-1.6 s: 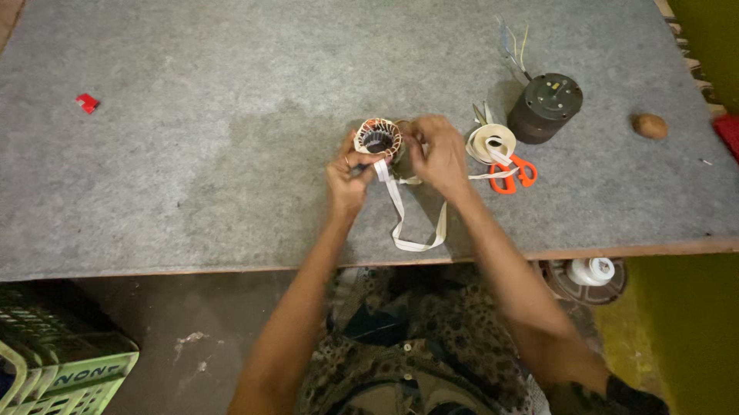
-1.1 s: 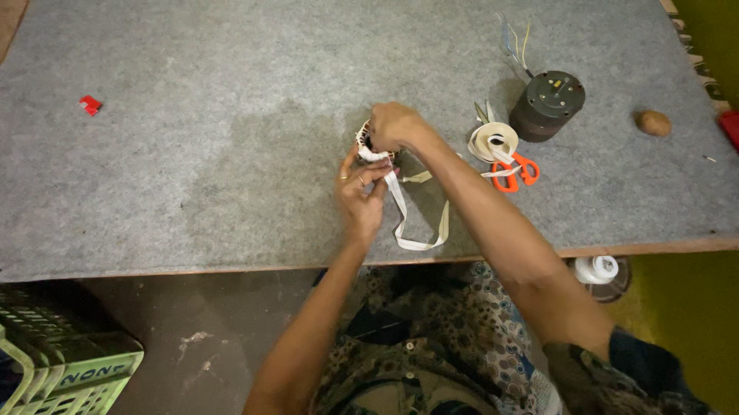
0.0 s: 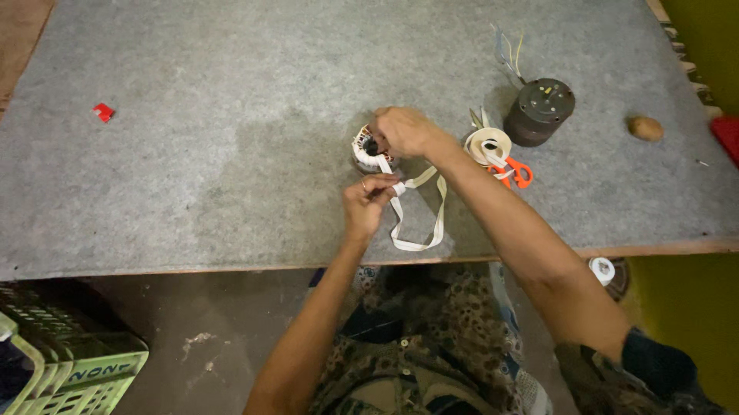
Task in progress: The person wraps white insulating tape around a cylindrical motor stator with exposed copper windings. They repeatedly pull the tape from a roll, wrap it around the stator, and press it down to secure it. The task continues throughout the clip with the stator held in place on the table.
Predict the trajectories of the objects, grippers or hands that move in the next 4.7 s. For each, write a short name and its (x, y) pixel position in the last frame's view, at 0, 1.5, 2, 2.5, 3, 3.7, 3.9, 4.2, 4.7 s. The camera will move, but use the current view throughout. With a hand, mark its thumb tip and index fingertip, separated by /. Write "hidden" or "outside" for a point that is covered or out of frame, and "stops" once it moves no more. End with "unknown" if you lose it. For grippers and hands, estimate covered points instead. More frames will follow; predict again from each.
long white insulating tape strip: (411, 246) (409, 121) (402, 197) (387, 158) (435, 97) (393, 173) stops
left hand: (393, 190)/(394, 184) (393, 192)/(394, 186) (395, 195)/(397, 187) (399, 196)/(399, 190) (395, 197)/(400, 191) (393, 184)/(391, 177) (383, 177)/(361, 161) (386, 169)/(381, 167) (392, 169)/(389, 172)

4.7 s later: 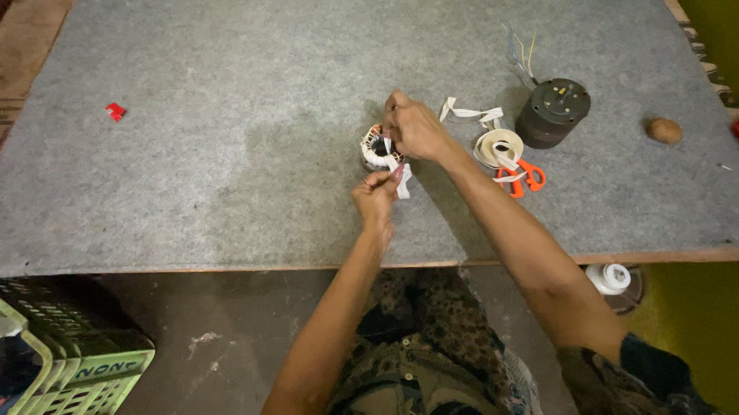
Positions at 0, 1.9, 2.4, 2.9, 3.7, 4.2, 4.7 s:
long white insulating tape strip: (402, 175) (396, 59) (392, 73) (395, 87) (387, 98) (387, 96) (396, 77)
left hand: (399, 170)/(396, 173) (386, 167)/(381, 159) (387, 164)/(389, 147) (382, 162)/(385, 152) (390, 165)/(388, 155) (380, 166)/(389, 157) (385, 140)/(379, 130)

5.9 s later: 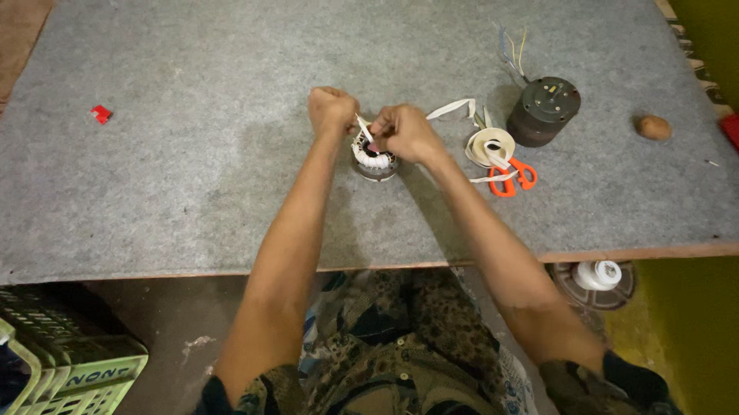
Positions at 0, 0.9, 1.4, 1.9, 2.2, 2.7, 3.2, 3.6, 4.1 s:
long white insulating tape strip: (366, 129) (373, 127) (376, 120) (374, 121) (376, 124) (370, 120) (376, 111) (371, 116) (371, 117)
left hand: (349, 102)/(349, 106) (350, 96)/(345, 92) (376, 146)/(370, 117) (380, 144)/(381, 130) (384, 139)/(374, 135) (377, 132)/(375, 127) (373, 127)/(376, 116) (374, 119)/(366, 113) (370, 111)/(364, 98)
right hand: (375, 146)/(377, 135) (380, 135)/(375, 130) (380, 130)/(379, 128) (383, 127)/(380, 123) (392, 129)/(383, 117) (385, 145)/(378, 122) (375, 149)/(375, 131) (373, 146)/(376, 132) (369, 143)/(385, 136)

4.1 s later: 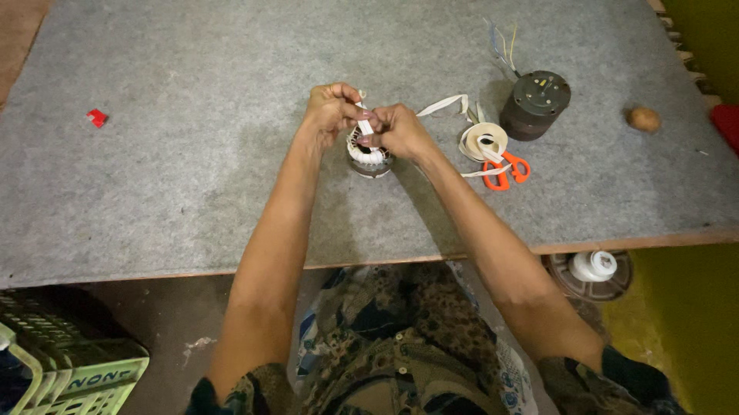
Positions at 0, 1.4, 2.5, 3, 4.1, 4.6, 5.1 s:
long white insulating tape strip: (364, 118) (378, 113) (372, 112) (370, 106) (371, 112) stops
left hand: (363, 111)/(356, 99) (383, 160)/(378, 148) (396, 159)/(372, 147) (393, 158)/(375, 147) (382, 141)/(373, 140) stops
right hand: (363, 143)/(378, 136) (375, 116)/(385, 121) (368, 109)/(379, 119) (369, 105)/(380, 115) (367, 116)/(380, 122) stops

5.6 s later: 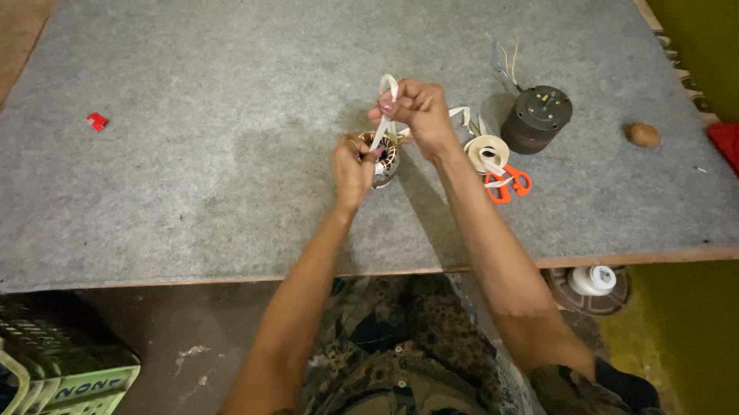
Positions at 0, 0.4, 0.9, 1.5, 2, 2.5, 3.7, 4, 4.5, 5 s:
long white insulating tape strip: (387, 101) (432, 95) (445, 192) (456, 167) (432, 177) (436, 183) (446, 138) stops
right hand: (382, 104)/(383, 104) (448, 112)/(444, 103) (442, 152)/(472, 156) (385, 154)/(382, 149) (403, 161)/(408, 156) (422, 186)/(431, 181) (420, 207)/(423, 203) (413, 191)/(411, 188) (403, 187)/(409, 186) (402, 182)/(411, 182)

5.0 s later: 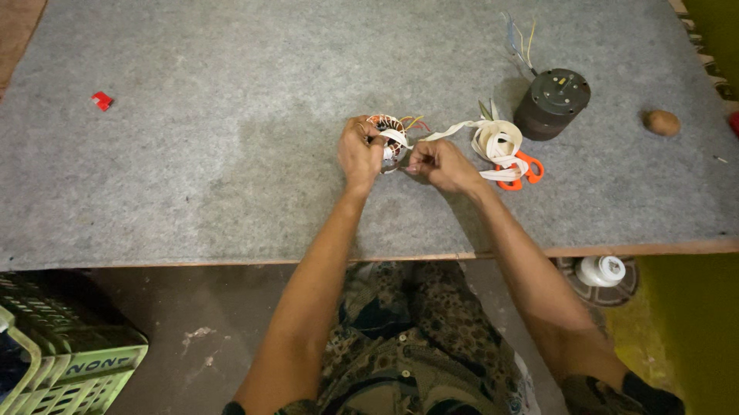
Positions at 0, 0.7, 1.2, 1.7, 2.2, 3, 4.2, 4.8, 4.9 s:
right hand: (411, 170)/(419, 170) (421, 163)/(424, 165) (421, 162)/(429, 161) (421, 166)/(427, 165) (423, 162)/(428, 160) (422, 160)/(426, 156) (414, 167)/(419, 163) stops

